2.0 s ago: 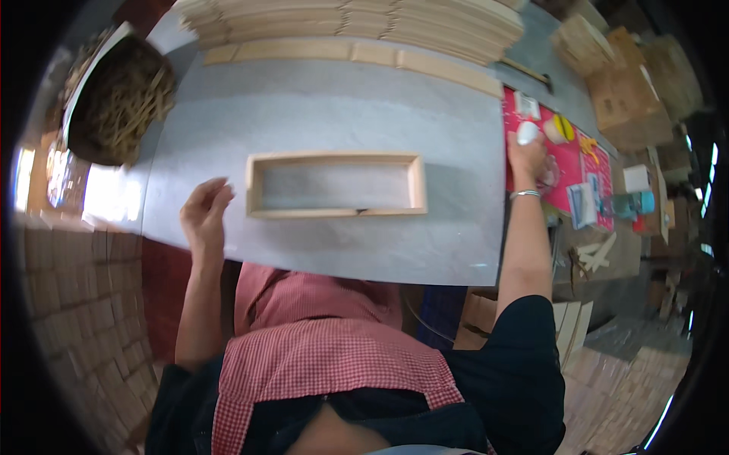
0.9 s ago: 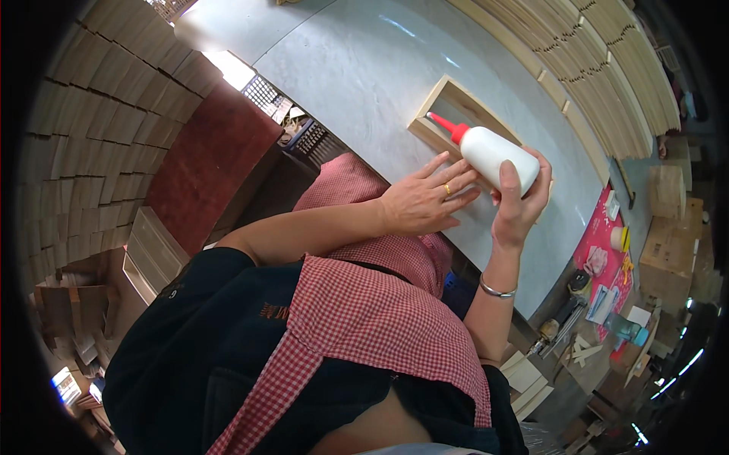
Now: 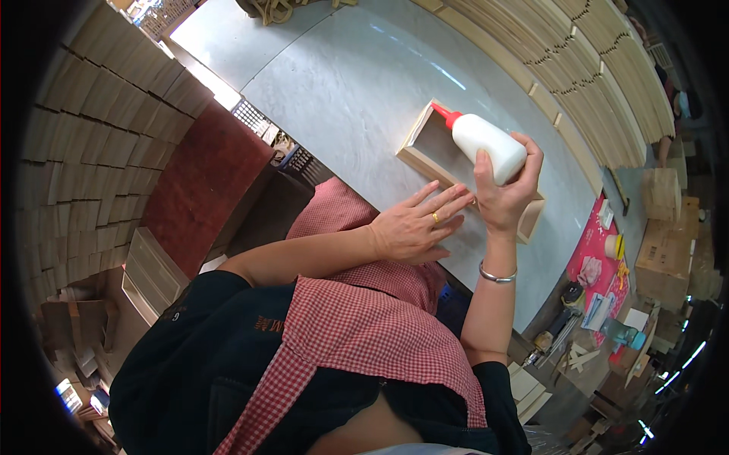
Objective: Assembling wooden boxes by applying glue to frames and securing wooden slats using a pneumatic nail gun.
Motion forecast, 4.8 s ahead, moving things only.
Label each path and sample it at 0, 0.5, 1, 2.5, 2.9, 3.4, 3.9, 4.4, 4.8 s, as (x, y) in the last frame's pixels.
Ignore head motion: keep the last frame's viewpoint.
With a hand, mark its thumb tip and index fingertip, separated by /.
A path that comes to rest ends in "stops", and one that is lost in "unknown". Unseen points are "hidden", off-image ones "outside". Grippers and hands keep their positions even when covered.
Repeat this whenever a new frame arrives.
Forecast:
white glue bottle with red nozzle: (486, 144) (519, 176) (555, 232) (459, 204) (486, 234) (523, 274) (541, 294) (583, 268) (599, 235)
right hand: (480, 155)/(513, 135) (513, 185)/(545, 172) (551, 237)/(577, 234) (451, 216)/(491, 198) (478, 243)/(516, 231) (517, 280)/(547, 277) (536, 299)/(560, 301) (576, 273)/(581, 286) (591, 234)/(596, 245)

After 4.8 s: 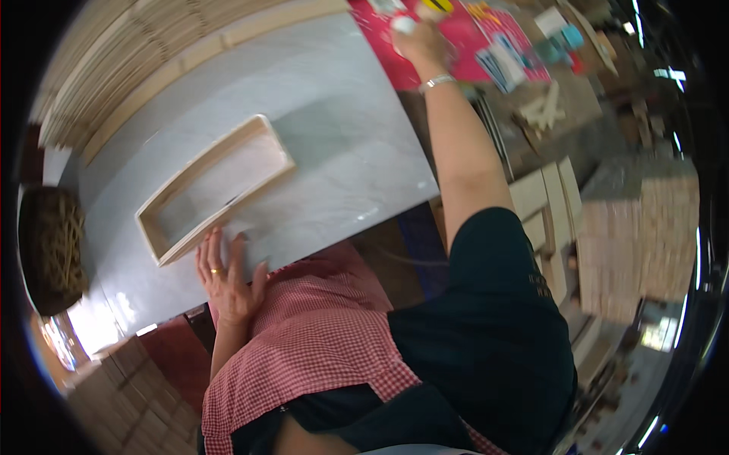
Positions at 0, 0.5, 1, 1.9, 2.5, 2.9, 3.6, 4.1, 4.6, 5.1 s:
thin rectangular wooden panel: hidden (533, 205) (518, 246) (184, 203) (193, 199) (191, 201) (210, 186) (212, 185) (203, 187) (203, 187)
left hand: (265, 264)/(246, 238) (256, 259)/(238, 233) (259, 252)/(240, 229) (177, 259)/(164, 252) (174, 251)/(169, 249) (172, 255)/(167, 252) (170, 259)/(163, 257) (167, 262)/(162, 258) (221, 220)/(192, 199) (277, 172)/(252, 154)
right hand: (396, 35)/(417, 34) (527, 206)/(539, 214) (508, 226)/(513, 246) (249, 185)/(188, 148) (253, 180)/(199, 149) (246, 186)/(198, 156) (317, 159)/(319, 157) (315, 161)/(322, 163) (316, 160)/(322, 161) (322, 163)/(322, 160)

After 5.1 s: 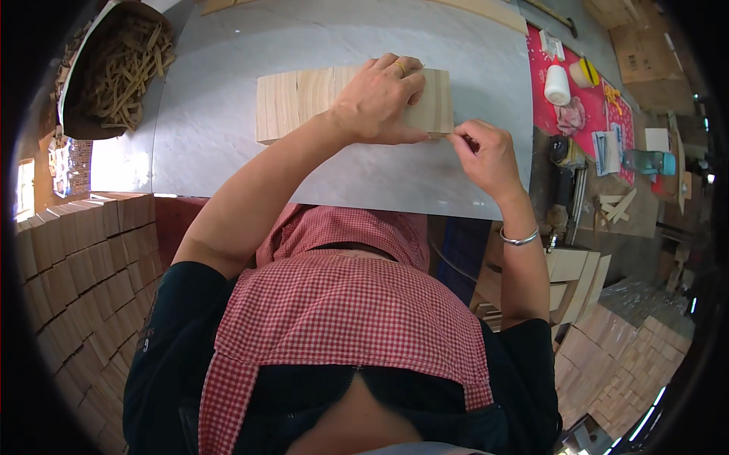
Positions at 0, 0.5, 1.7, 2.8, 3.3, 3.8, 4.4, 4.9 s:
rectangular wooden frame with dark knot: (348, 128) (348, 128) (348, 128) (348, 128) (348, 128) (348, 128) (348, 128) (301, 93)
thin rectangular wooden panel: (347, 100) (347, 100) (347, 100) (347, 100) (347, 100) (347, 100) (347, 100) (302, 84)
yellow pneumatic nail gun: (564, 171) (568, 163) (504, 157) (454, 139) (449, 134) (357, 126) (354, 114) (405, 130)
left hand: (418, 125)/(406, 97) (424, 123)/(416, 90) (429, 120)/(424, 84) (311, 133)/(313, 96) (320, 113)/(315, 89) (299, 125)/(296, 94) (320, 129)/(315, 83) (324, 199)/(297, 158)
right hand: (458, 142)/(460, 139) (563, 182)/(578, 178) (489, 187)/(497, 196) (458, 174)/(472, 177) (451, 174)/(465, 178) (380, 168)/(402, 156) (377, 171)/(398, 156) (423, 176)/(438, 153)

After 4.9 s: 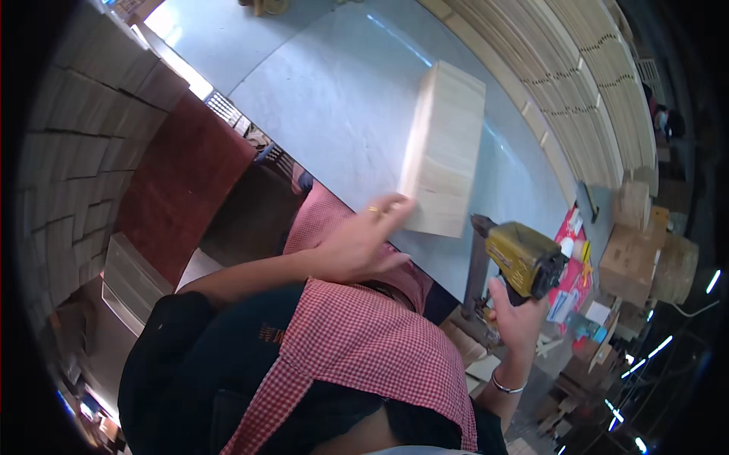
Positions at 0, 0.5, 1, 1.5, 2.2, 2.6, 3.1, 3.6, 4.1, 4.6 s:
rectangular wooden frame with dark knot: (419, 139) (430, 165) (430, 184) (430, 184) (430, 184) (430, 184) (462, 200) hidden hidden hidden
thin rectangular wooden panel: (449, 150) (460, 155) (457, 174) (457, 174) (457, 174) (457, 174) (466, 165) (442, 162) stops
yellow pneumatic nail gun: (518, 259) (497, 284) (471, 291) (473, 288) (509, 267) (511, 268) (521, 294) (542, 261) (543, 247) (540, 251)
left hand: (400, 244)/(403, 198) (437, 77)/(429, 63) (441, 75)/(437, 69) (457, 108)/(456, 87) (448, 159)/(464, 128) (444, 185)/(478, 152) (441, 185)/(493, 161) (471, 197)/(479, 155) (473, 196)/(479, 163) (457, 174)/(478, 139)
right hand: (495, 282)/(505, 272) (475, 308)/(488, 296) (444, 304)/(466, 293) (447, 301)/(470, 285) (492, 290)/(503, 278) (487, 293)/(496, 281) (499, 309)/(507, 302) (522, 276)/(523, 278) (525, 263)/(528, 264) (517, 269)/(519, 270)

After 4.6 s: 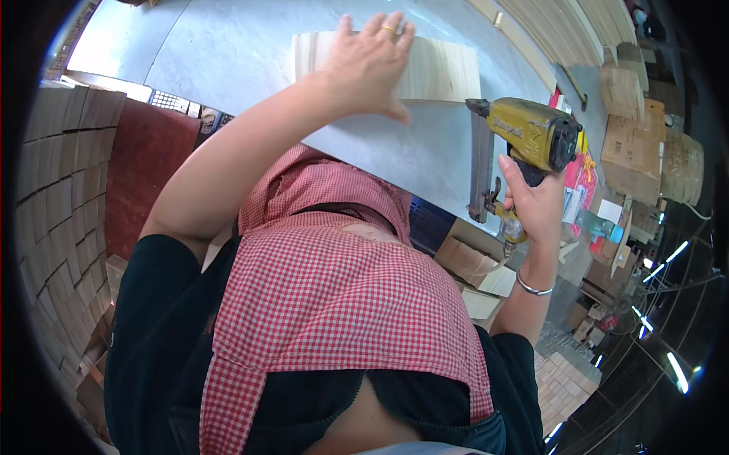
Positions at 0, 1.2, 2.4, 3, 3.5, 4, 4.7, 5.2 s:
rectangular wooden frame with dark knot: hidden hidden (294, 79) (294, 79) (347, 77) (187, 83) (135, 150) (115, 313)
thin rectangular wooden panel: (393, 68) (393, 68) (393, 68) (393, 68) (363, 48) (215, 75) (162, 113) (132, 261)
yellow pneumatic nail gun: (526, 136) (472, 123) (320, 117) (299, 60) (540, 119) (540, 213) hidden hidden
left hand: (406, 70)/(416, 25) (371, 93)/(385, 38) (331, 115)/(308, 27) unknown
right hand: (503, 161)/(507, 163) (465, 159)/(476, 159) (378, 166)/(393, 141) (369, 113)/(387, 97) (530, 142)/(540, 140) (527, 221)/(542, 216) (538, 138)/(538, 142) (516, 85)/(524, 88)

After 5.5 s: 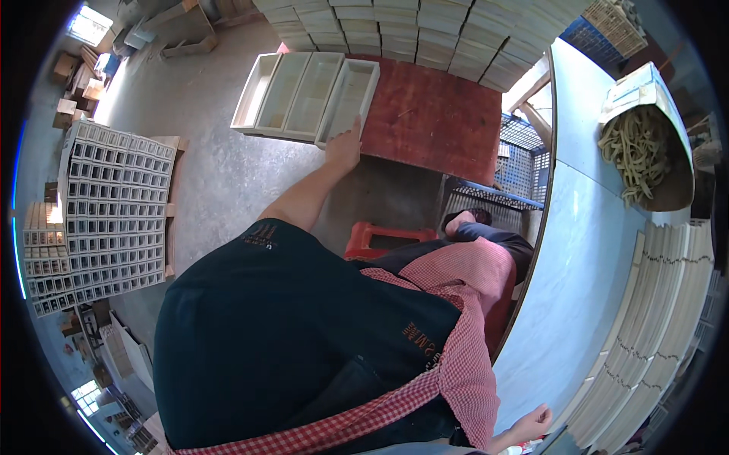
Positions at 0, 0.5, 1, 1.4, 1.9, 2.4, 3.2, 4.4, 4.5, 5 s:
rectangular wooden frame with dark knot: (349, 104) (384, 100) stops
thin rectangular wooden panel: (349, 105) (333, 100) stops
notched foldable wooden frame strip: (616, 313) (616, 313) (597, 360) (579, 391) (584, 383) (587, 378) (562, 349) (567, 354) (566, 352) (579, 364)
left hand: (358, 143)/(353, 120) (351, 116)/(347, 94) (499, 119)/(509, 94) (624, 272)/(645, 287) (599, 266)/(593, 261) (580, 277)/(591, 286) (584, 312)/(582, 294) (547, 311)/(590, 302) (548, 312)/(591, 302) (545, 323)/(580, 310)
right hand: (546, 406)/(546, 409) (550, 392)/(561, 395) (558, 410)/(568, 406) (516, 438)/(523, 439) (521, 428)/(521, 430) (516, 422)/(526, 416) (542, 360)/(546, 369) (559, 314)/(568, 319) (559, 320)/(570, 322) (579, 321)/(594, 308)

